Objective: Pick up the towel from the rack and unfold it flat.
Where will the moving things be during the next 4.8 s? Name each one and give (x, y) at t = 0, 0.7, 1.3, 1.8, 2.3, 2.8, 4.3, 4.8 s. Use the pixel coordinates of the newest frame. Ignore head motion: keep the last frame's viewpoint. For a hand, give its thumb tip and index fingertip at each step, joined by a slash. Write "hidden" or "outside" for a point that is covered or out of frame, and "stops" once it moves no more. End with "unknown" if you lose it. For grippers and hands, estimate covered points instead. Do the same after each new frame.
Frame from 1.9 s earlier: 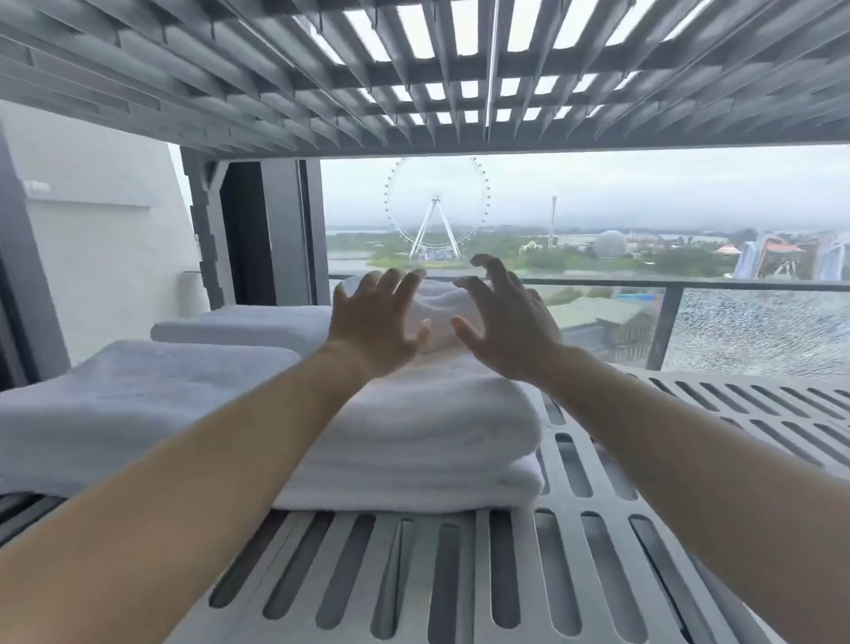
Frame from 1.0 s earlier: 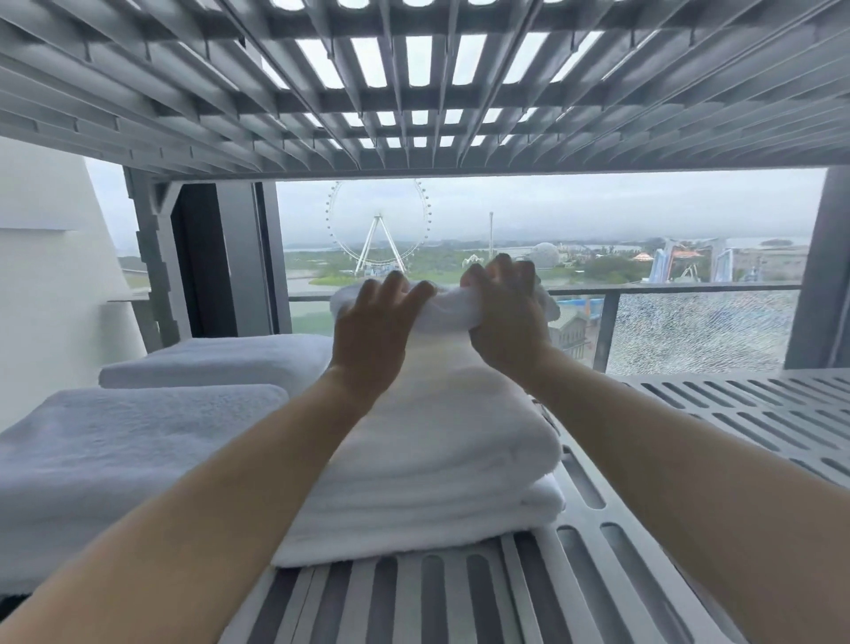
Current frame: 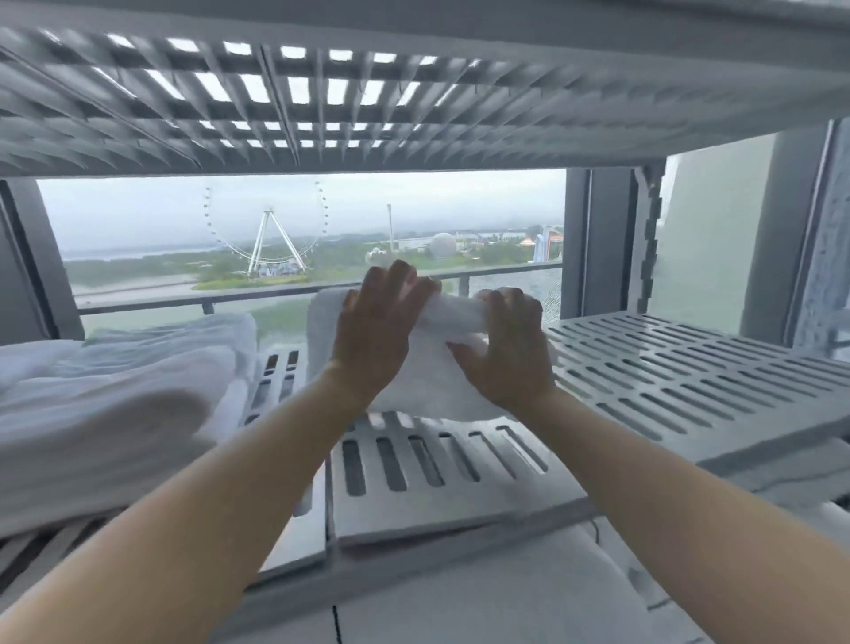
white towel: (432, 356) (517, 380) (542, 359) (619, 349) (625, 349) (633, 342) (710, 359) (737, 326)
left hand: (391, 314)/(419, 287) (503, 388)/(519, 338) (522, 350)/(536, 312) (605, 348)/(619, 315) (603, 350)/(617, 310) (676, 357)/(638, 322) (697, 387)/(673, 354) (673, 297)/(680, 275)
right hand: (453, 334)/(479, 304) (522, 398)/(530, 342) (559, 346)/(548, 329) (642, 344)/(628, 325) (642, 336)/(623, 318) (650, 329)/(635, 328) (733, 357)/(711, 340) (758, 269)/(741, 258)

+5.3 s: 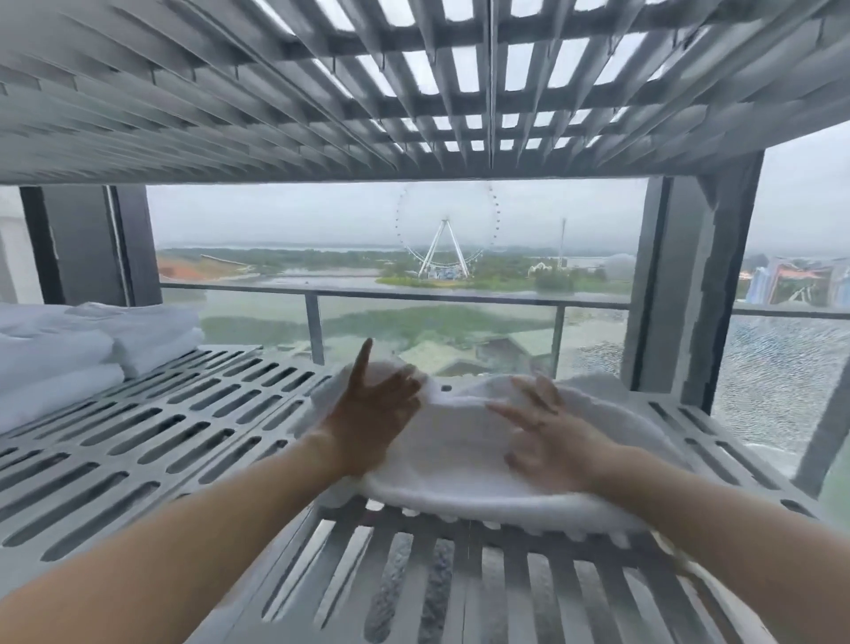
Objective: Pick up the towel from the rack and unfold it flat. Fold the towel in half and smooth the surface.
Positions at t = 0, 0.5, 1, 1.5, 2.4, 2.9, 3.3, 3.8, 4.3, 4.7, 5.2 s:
white towel: (471, 445) (478, 428) (473, 436) (473, 438) (464, 490) (472, 483) (461, 454) (466, 469) (491, 477) (489, 469) (471, 461)
left hand: (383, 412)/(423, 384) (412, 392)/(453, 375) (430, 428)/(450, 434) (455, 446)/(441, 439) (397, 428)/(411, 398) (387, 378)/(392, 372) (383, 365)/(401, 352) (450, 431)/(440, 431) (460, 449)/(479, 402) (472, 423)/(468, 399) (431, 390)/(428, 395)
right hand: (507, 457)/(484, 400) (503, 403)/(488, 380) (493, 430)/(481, 439) (474, 456)/(473, 440) (509, 420)/(500, 393) (510, 375)/(503, 380) (478, 364)/(465, 331) (479, 435)/(471, 406) (505, 438)/(504, 405) (497, 407)/(500, 389) (475, 401)/(465, 392)

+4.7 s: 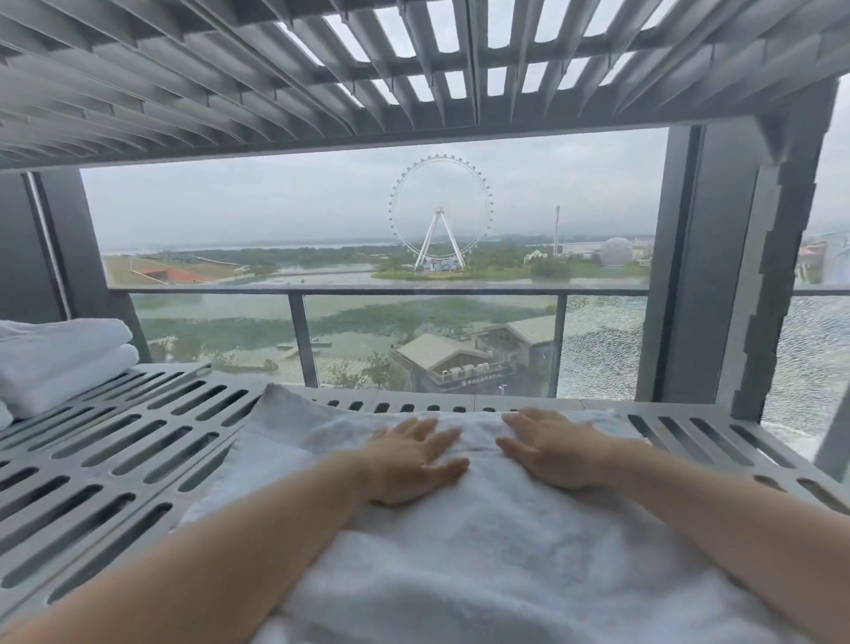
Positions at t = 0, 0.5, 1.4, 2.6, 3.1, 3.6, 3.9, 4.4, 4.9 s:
white towel: (491, 524) (466, 511) (477, 502) (471, 500) (468, 499) (474, 500) (471, 496) (494, 498) (459, 507)
left hand: (465, 464)/(460, 427) (412, 418)/(410, 421) (425, 397)/(414, 398) (421, 401)/(406, 410) (423, 394)/(420, 394) (446, 397)/(430, 405) (424, 382)/(413, 388) (430, 401)/(410, 410) (418, 401)/(405, 408)
right hand: (498, 438)/(501, 411) (468, 431)/(456, 417) (474, 390)/(486, 379) (482, 403)/(486, 405) (483, 389)/(496, 406) (504, 387)/(538, 410) (514, 404)/(522, 404) (529, 391)/(547, 400) (439, 408)/(453, 417)

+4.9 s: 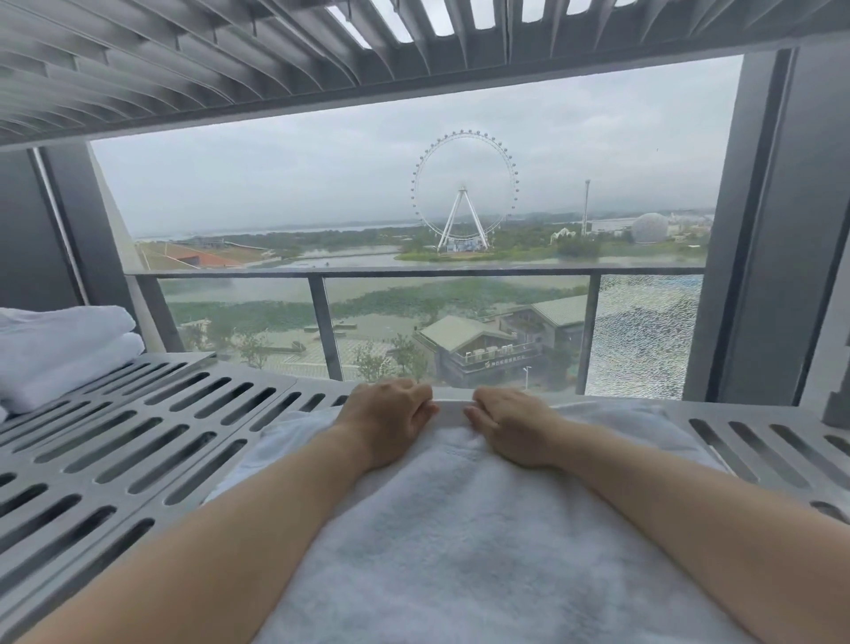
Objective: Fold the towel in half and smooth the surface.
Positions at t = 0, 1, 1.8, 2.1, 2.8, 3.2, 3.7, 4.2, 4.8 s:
white towel: (485, 524) (490, 519) (505, 519) (497, 517) (497, 517) (500, 514) (482, 528) (525, 643) outside
left hand: (437, 400)/(422, 407) (406, 407)/(406, 397) (393, 387)/(401, 391) (389, 392)/(400, 395) (384, 395)/(379, 395) (378, 388)/(372, 394) (399, 404)/(403, 402) (344, 540)/(361, 509) outside
right hand: (461, 409)/(477, 418) (494, 406)/(496, 401) (513, 404)/(513, 406) (510, 405)/(513, 406) (504, 406)/(501, 404) (506, 400)/(509, 395) (527, 383)/(513, 377) outside/(373, 623) unknown

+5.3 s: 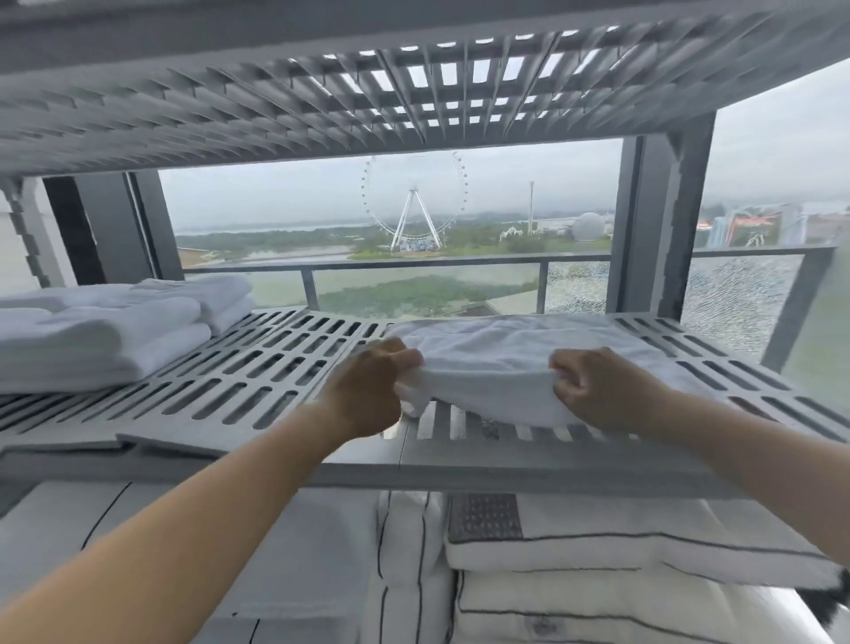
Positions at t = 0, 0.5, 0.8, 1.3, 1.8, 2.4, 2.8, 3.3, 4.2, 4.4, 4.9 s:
white towel: (531, 365) (528, 373) (539, 373) (535, 350) (532, 352) (521, 369) (516, 373) (513, 375) (551, 385) stops
left hand: (385, 388)/(418, 374) (429, 422)/(409, 401) (441, 418)/(441, 369) (424, 374)/(443, 363) (393, 369)/(430, 365) (328, 404)/(352, 404) (382, 438)/(403, 419) (461, 441)/(466, 421) (667, 406)/(628, 432) (611, 394)/(602, 410) (506, 354)/(503, 351)
right hand: (561, 378)/(573, 391) (525, 387)/(526, 400) (497, 388)/(489, 371) (484, 360)/(480, 350) (482, 388)/(474, 386) (541, 411)/(519, 423) (467, 429)/(454, 424) (534, 436)/(506, 422) (746, 426)/(693, 428) (689, 391)/(657, 400) (547, 359)/(520, 352)

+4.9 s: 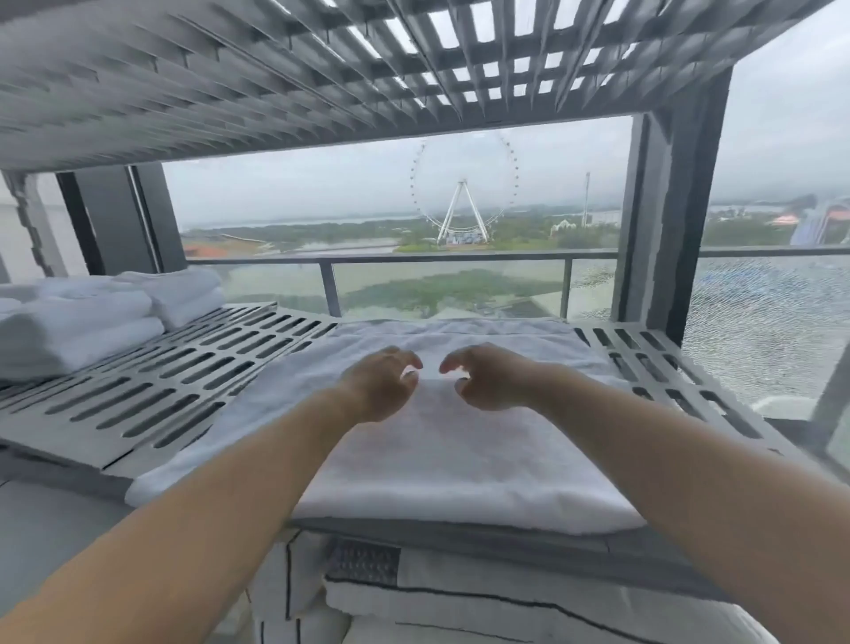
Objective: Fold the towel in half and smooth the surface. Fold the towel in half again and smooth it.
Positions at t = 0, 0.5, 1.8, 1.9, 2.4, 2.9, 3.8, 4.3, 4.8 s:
white towel: (438, 412) (411, 400) (439, 361) (437, 361) (425, 363) (426, 364) (436, 364) (435, 363) (432, 376)
left hand: (415, 369)/(421, 364) (394, 372)/(396, 351) (377, 323)/(394, 315) (374, 324)/(391, 317) (366, 319)/(375, 319) (362, 324)/(364, 321) (376, 314)/(386, 316) (381, 307)/(378, 310) (375, 311)/(371, 311)
right hand: (459, 378)/(437, 366) (424, 372)/(429, 356) (392, 338)/(396, 328) (396, 334)/(400, 329) (418, 319)/(420, 317) (420, 320)/(420, 314) (430, 317)/(433, 319) (430, 318)/(439, 318) (427, 325)/(436, 326)

